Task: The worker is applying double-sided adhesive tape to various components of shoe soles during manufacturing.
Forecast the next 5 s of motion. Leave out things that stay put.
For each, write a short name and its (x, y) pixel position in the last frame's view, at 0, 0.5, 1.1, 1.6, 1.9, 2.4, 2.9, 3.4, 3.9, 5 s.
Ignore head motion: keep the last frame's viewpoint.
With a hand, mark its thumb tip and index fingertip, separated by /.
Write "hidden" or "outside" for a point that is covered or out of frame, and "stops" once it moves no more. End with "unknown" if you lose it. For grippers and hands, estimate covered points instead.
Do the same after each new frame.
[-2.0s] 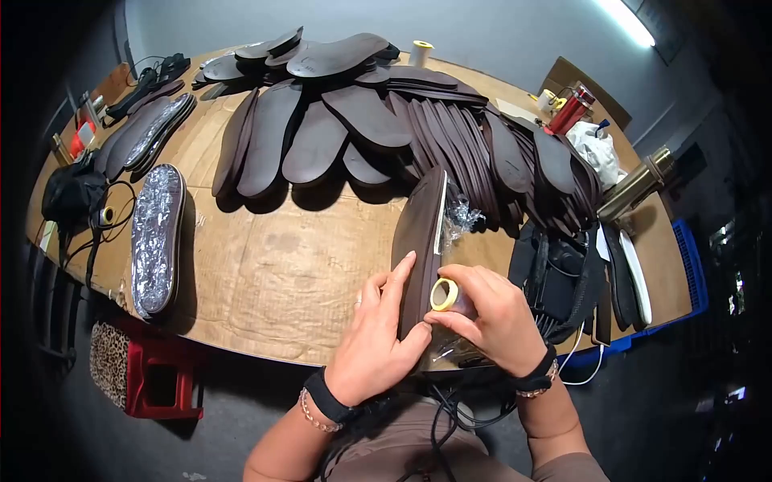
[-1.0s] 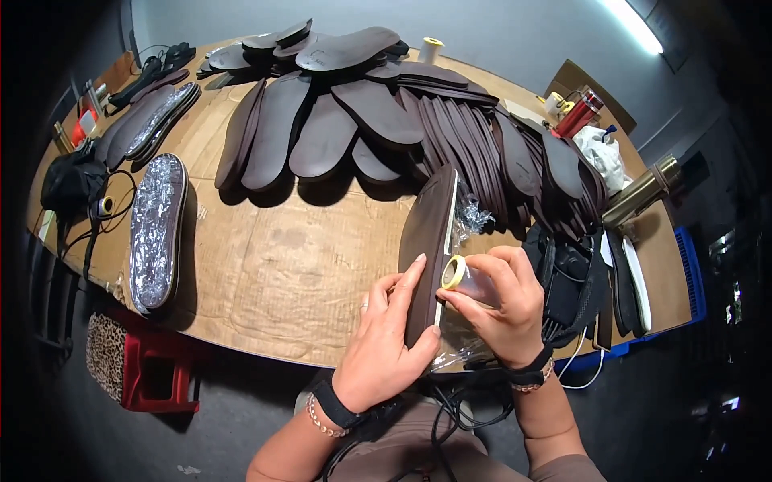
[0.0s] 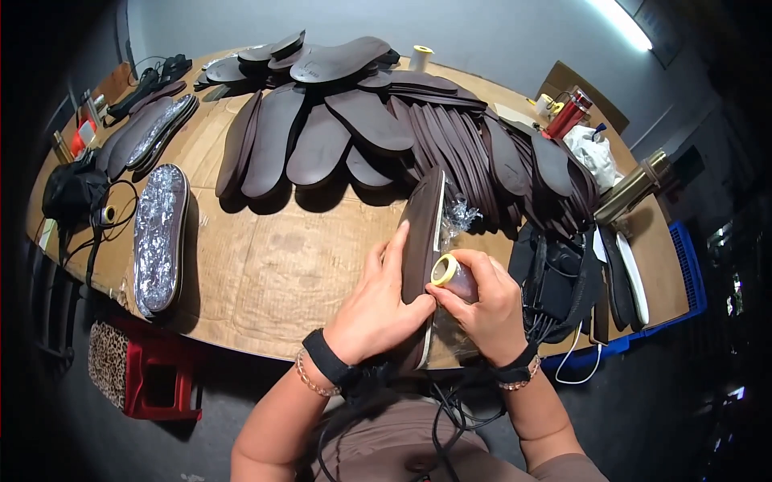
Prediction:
clear tape roll with yellow core: (455, 276) (451, 280) (465, 286) (464, 252) (463, 251) (461, 252) (458, 253) (463, 255) (474, 264) (472, 232)
left hand: (429, 296)/(395, 229) (425, 307)/(444, 224) (434, 293)/(449, 229) (429, 299)/(449, 219) (429, 299)/(447, 216) (430, 297)/(447, 215) (434, 289)/(445, 187) (439, 282)/(458, 213) (440, 275)/(455, 213) (440, 276)/(451, 203)
right hand: (431, 288)/(455, 256) (429, 294)/(450, 259) (449, 302)/(455, 263) (444, 271)/(460, 227) (444, 270)/(460, 228) (442, 269)/(461, 231) (439, 269)/(459, 235) (441, 273)/(462, 230) (458, 286)/(464, 249) (456, 249)/(470, 214)

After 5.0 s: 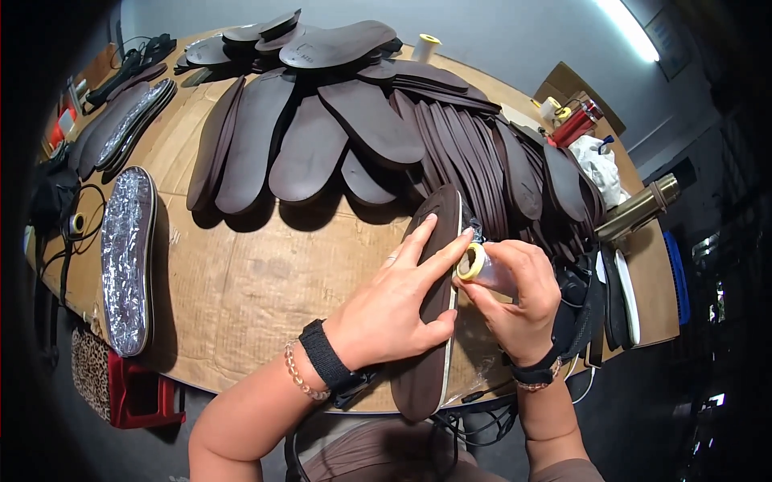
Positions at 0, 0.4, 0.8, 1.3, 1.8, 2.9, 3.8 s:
clear tape roll with yellow core: (487, 268) (485, 267) (483, 263) (485, 258) (484, 245) (638, 225) (499, 278)
left hand: (447, 314)/(466, 231) (440, 308)/(461, 224) (446, 289)/(455, 237) (450, 274)/(450, 236) (448, 269)/(443, 230) (457, 281)/(457, 242) (432, 289)/(451, 242)
right hand: (467, 284)/(489, 248) (464, 282)/(487, 248) (463, 278)/(486, 245) (467, 273)/(482, 236) (464, 258)/(485, 221) (668, 230)/(653, 210) (464, 273)/(475, 263)

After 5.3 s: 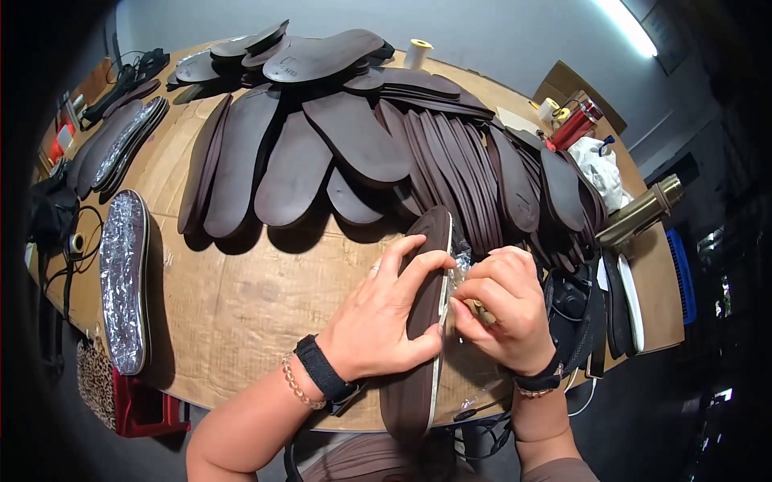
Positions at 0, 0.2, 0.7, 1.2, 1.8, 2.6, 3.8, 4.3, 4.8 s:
stack of brown shoe soles with pale edge: (421, 323) (421, 324) (422, 324) (422, 323) (421, 324) (385, 310) (362, 360) (364, 375) (365, 367)
clear tape roll with yellow core: (486, 310) (484, 309) (484, 308) (488, 296) (504, 293) stops
loose strip of clear film: (476, 376) (476, 376) (476, 376) (476, 376) (476, 376) (429, 356) (377, 386) (379, 404) (382, 387)
left hand: (435, 328)/(444, 258) (435, 329)/(444, 259) (435, 328)/(445, 259) (436, 326)/(449, 262) (440, 298)/(437, 263) (389, 260)/(369, 175) (316, 397)/(249, 321) (318, 426)/(316, 375) (294, 389)/(295, 381)
right hand: (456, 302)/(464, 296) (452, 299)/(461, 295) (450, 298)/(459, 293) (452, 296)/(466, 287) (474, 269)/(487, 252) (402, 426)/(438, 425) (578, 475)/(568, 464) outside outside

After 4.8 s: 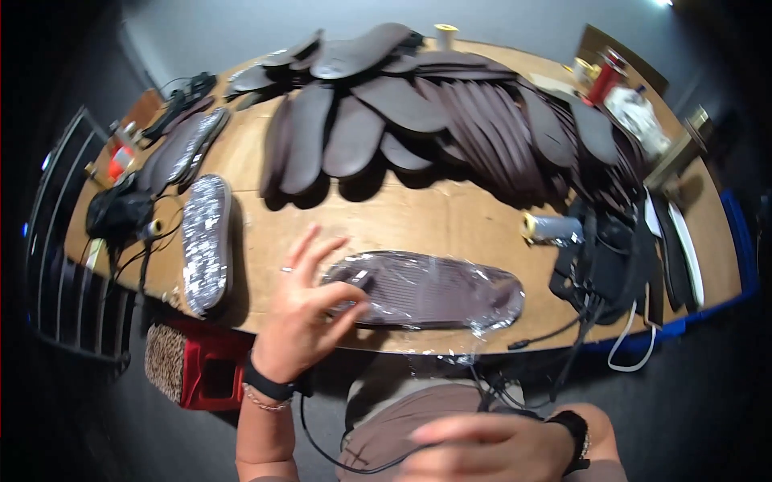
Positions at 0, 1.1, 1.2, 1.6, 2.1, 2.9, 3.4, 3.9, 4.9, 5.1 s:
stack of brown shoe soles with pale edge: (422, 290) (416, 289) (415, 290) (418, 288) (439, 301) stops
loose strip of clear film: (434, 301) (392, 292) (391, 293) (390, 288) (392, 295) (382, 304) (373, 295) (379, 284) (403, 301) (399, 305)
left hand: (357, 312)/(358, 300) (364, 306)/(349, 296) (364, 306)/(349, 296) (372, 287)/(361, 257) (333, 245)/(334, 227) (348, 286)/(347, 279) (342, 278)/(345, 272) (344, 277)/(352, 260) (372, 309)/(380, 274) (359, 294)/(358, 278)
right hand: outside (392, 331)/(404, 299) (389, 334)/(399, 299) (384, 323)/(391, 300) (394, 320)/(398, 314) (390, 327)/(397, 318) (370, 312)/(386, 290) (408, 299)/(413, 296) (426, 316)/(433, 311) (438, 317)/(445, 316)

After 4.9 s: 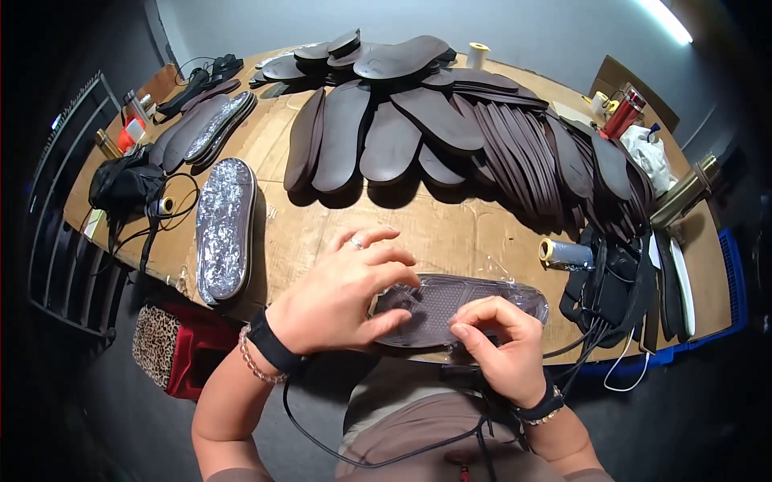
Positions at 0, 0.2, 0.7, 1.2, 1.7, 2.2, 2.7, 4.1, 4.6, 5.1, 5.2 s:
loose strip of clear film: (434, 311) (428, 315) (436, 325) (449, 336) (439, 334) (482, 310) (482, 314) (472, 312) (472, 307) stops
left hand: (399, 316)/(411, 283) (386, 301)/(387, 285) (395, 319)/(406, 292) (428, 336)/(425, 326) (407, 335)/(401, 322) (454, 316)/(440, 308) (455, 305)/(440, 295) (463, 303)/(453, 296) (462, 304)/(458, 299) (456, 313)/(473, 277) (454, 313)/(473, 275)
right hand: (453, 327)/(460, 322) (464, 329)/(470, 328) (468, 331)/(472, 330) (453, 345)/(463, 323) (465, 338)/(472, 332) (478, 377)/(493, 355) (481, 379)/(476, 372) (473, 325)/(486, 316) (468, 320)/(479, 305) (465, 323)/(488, 300) (467, 335)/(481, 306)

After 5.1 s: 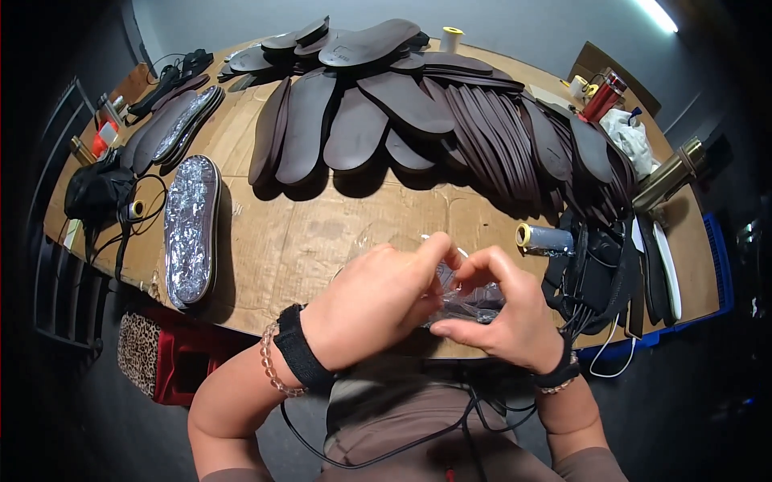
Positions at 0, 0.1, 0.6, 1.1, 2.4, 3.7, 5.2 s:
loose strip of clear film: (452, 295) (449, 296) (446, 295) (456, 300) (484, 283) (470, 276) (429, 252)
left hand: (431, 306)/(448, 267) (429, 306)/(448, 265) (435, 303)/(445, 269) (427, 296)/(443, 267) (436, 290)/(443, 280) (390, 196)/(404, 167) (385, 204)/(394, 208)
right hand: (440, 316)/(465, 292) (444, 329)/(458, 298) (427, 313)/(437, 307) (476, 315)/(499, 313) (536, 287)/(542, 281) (543, 269)/(551, 257) (453, 242)/(457, 237)

